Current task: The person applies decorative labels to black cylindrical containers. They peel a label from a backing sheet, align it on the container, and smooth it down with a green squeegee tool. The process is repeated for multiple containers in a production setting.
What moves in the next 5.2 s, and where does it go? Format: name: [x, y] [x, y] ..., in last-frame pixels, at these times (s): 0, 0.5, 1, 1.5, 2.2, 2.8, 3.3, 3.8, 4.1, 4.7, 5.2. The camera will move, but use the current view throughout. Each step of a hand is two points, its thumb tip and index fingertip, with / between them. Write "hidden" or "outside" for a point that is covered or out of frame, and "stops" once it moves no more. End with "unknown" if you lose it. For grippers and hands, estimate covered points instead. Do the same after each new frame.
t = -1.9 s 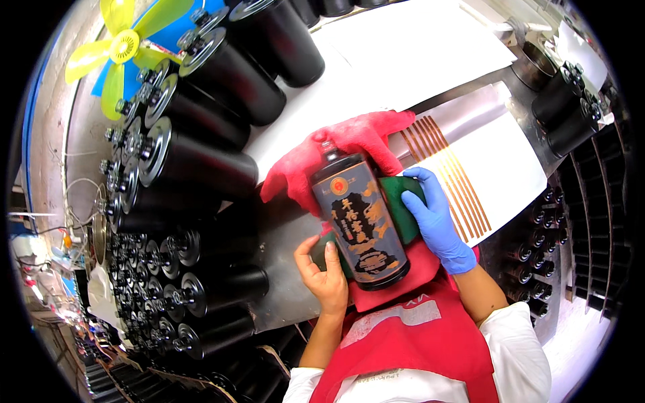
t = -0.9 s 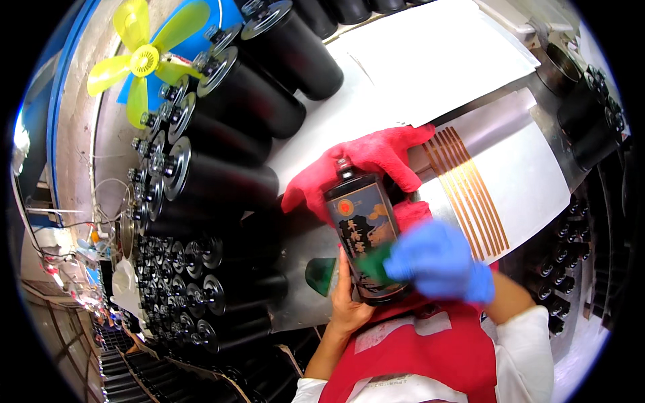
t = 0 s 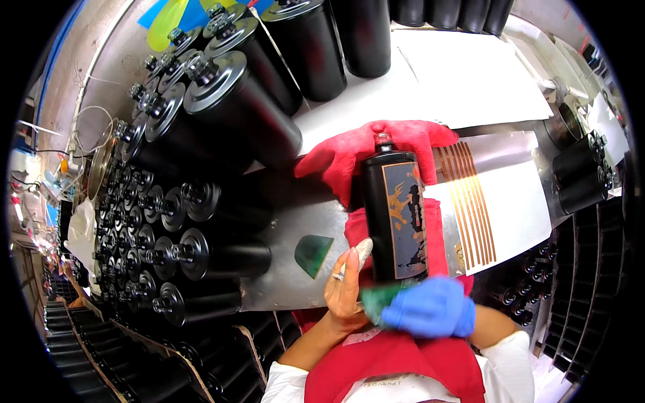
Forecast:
green squeegee: [379, 302] [404, 271] [398, 298] [481, 284] [538, 290] [584, 235] [530, 196] [526, 193] [526, 194] [526, 197] [514, 193]
gold decal strip: [484, 199] [484, 199] [484, 199] [484, 199] [500, 218] [521, 216] [430, 176] [433, 173] [434, 173] [436, 174] [428, 179]
left hand: [393, 276]/[349, 250] [398, 281]/[352, 251] [401, 288]/[357, 230] [400, 281]/[370, 223] [399, 280]/[369, 221] [469, 236]/[464, 250] [361, 178]/[358, 179] [363, 167]/[362, 168] [365, 168]/[361, 169] [362, 168]/[350, 172] [362, 169]/[347, 175]
right hand: [403, 318]/[388, 317] [410, 275]/[404, 250] [416, 313]/[404, 311] [492, 252]/[487, 259] [550, 240]/[526, 242] [557, 197]/[561, 193] [498, 157]/[500, 164] [498, 153]/[501, 159] [499, 154]/[501, 160] [502, 160]/[504, 165] [488, 161]/[490, 166]

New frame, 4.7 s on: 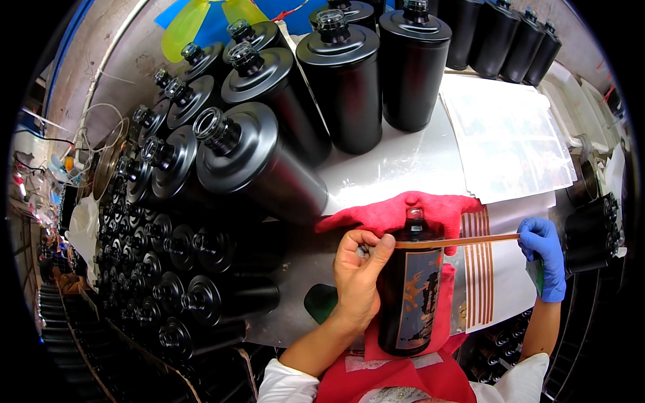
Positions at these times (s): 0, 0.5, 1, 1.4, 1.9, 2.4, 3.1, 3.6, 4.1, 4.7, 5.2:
black bottle with decorative label: [411, 289] [412, 290] [399, 278] [400, 285] [391, 284] [401, 280] [416, 275] [410, 277] [405, 287] [412, 287] [405, 282]
green squeegee: [537, 274] [527, 266] [517, 259] [512, 272] [490, 282] [497, 288] [503, 274] [500, 294] [464, 293] [476, 288] [472, 286]
gold decal strip: [457, 241] [448, 242] [429, 235] [428, 239] [416, 240] [422, 245] [428, 241] [426, 249] [408, 244] stops
left hand: [388, 239]/[374, 240] [387, 239]/[371, 242] [416, 342]/[435, 314] [404, 356]/[394, 312] [396, 347]/[384, 317] [432, 340]/[438, 312] [435, 336]/[446, 311] [435, 341]/[439, 314] [406, 355]/[398, 321] [418, 352]/[413, 321] [413, 342]/[426, 323]
right hand: [523, 234]/[524, 239] [509, 231]/[509, 236] [498, 223]/[496, 227] [489, 231]/[488, 236] [461, 237]/[460, 242] [464, 251]/[463, 251] [473, 232]/[476, 235] [461, 249]/[463, 249] [432, 245]/[436, 245] [446, 241]/[449, 243] [442, 240]/[444, 241]

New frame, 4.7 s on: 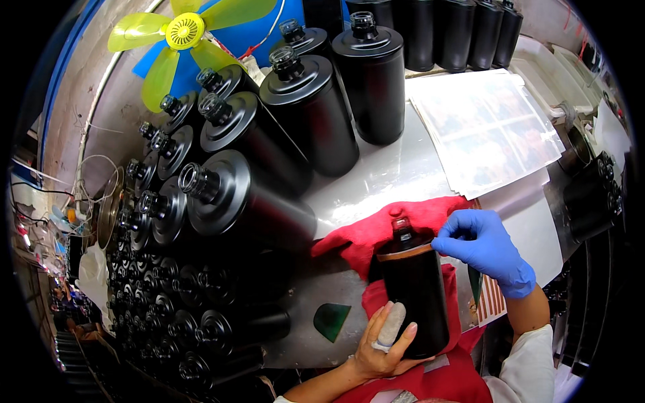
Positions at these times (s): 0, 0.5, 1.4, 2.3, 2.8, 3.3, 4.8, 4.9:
black bottle with decorative label: [414, 292] [407, 289] [410, 296] [410, 293] [408, 291] [410, 291] [400, 292] [406, 293]
green squeegee: [475, 282] [471, 281] [455, 289] [480, 270] [419, 240] [466, 240] [445, 256] [456, 258]
left hand: [431, 354]/[418, 324] [424, 345]/[433, 324] [398, 252]/[355, 210] [444, 312]/[370, 240] [430, 348]/[448, 329] [414, 353]/[396, 321] [418, 345]/[421, 328] [422, 349]/[418, 330]
right hand: [436, 243]/[440, 244] [432, 243]/[435, 243] [426, 298]/[433, 296] [491, 245]/[476, 240] [424, 251]/[428, 214] [470, 236]/[474, 206] [451, 250]/[453, 225] [461, 253]/[464, 228]

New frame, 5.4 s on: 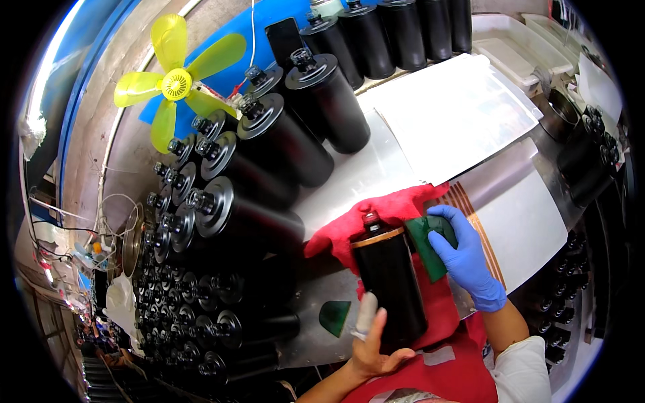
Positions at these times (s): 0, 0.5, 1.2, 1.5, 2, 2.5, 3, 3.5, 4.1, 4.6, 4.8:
green squeegee: [429, 242] [437, 236] [418, 241] [485, 254] [500, 311] [519, 363] [541, 321] [537, 294] [531, 287] [521, 286] [516, 292]
gold decal strip: [484, 237] [484, 237] [484, 237] [484, 237] [484, 237] [496, 296] [455, 341] [455, 313] [457, 309] [461, 300] [452, 308]
left hand: [415, 346]/[380, 309] [405, 282]/[396, 235] [401, 327]/[394, 309] [402, 333]/[366, 303] [399, 327]/[361, 297] [452, 370]/[457, 329] [395, 369]/[393, 367] [393, 340]/[387, 342] [401, 338]/[374, 316] [423, 336]/[418, 306] [407, 325]/[389, 299]
right hand: [432, 235]/[433, 212] [441, 228]/[440, 206] [420, 233]/[422, 210] [496, 245]/[491, 235] [503, 285]/[500, 288] [514, 330]/[517, 329] [523, 298]/[525, 298] [516, 267]/[519, 271] [511, 262]/[513, 266] [502, 262]/[505, 264] [496, 269]/[499, 270]

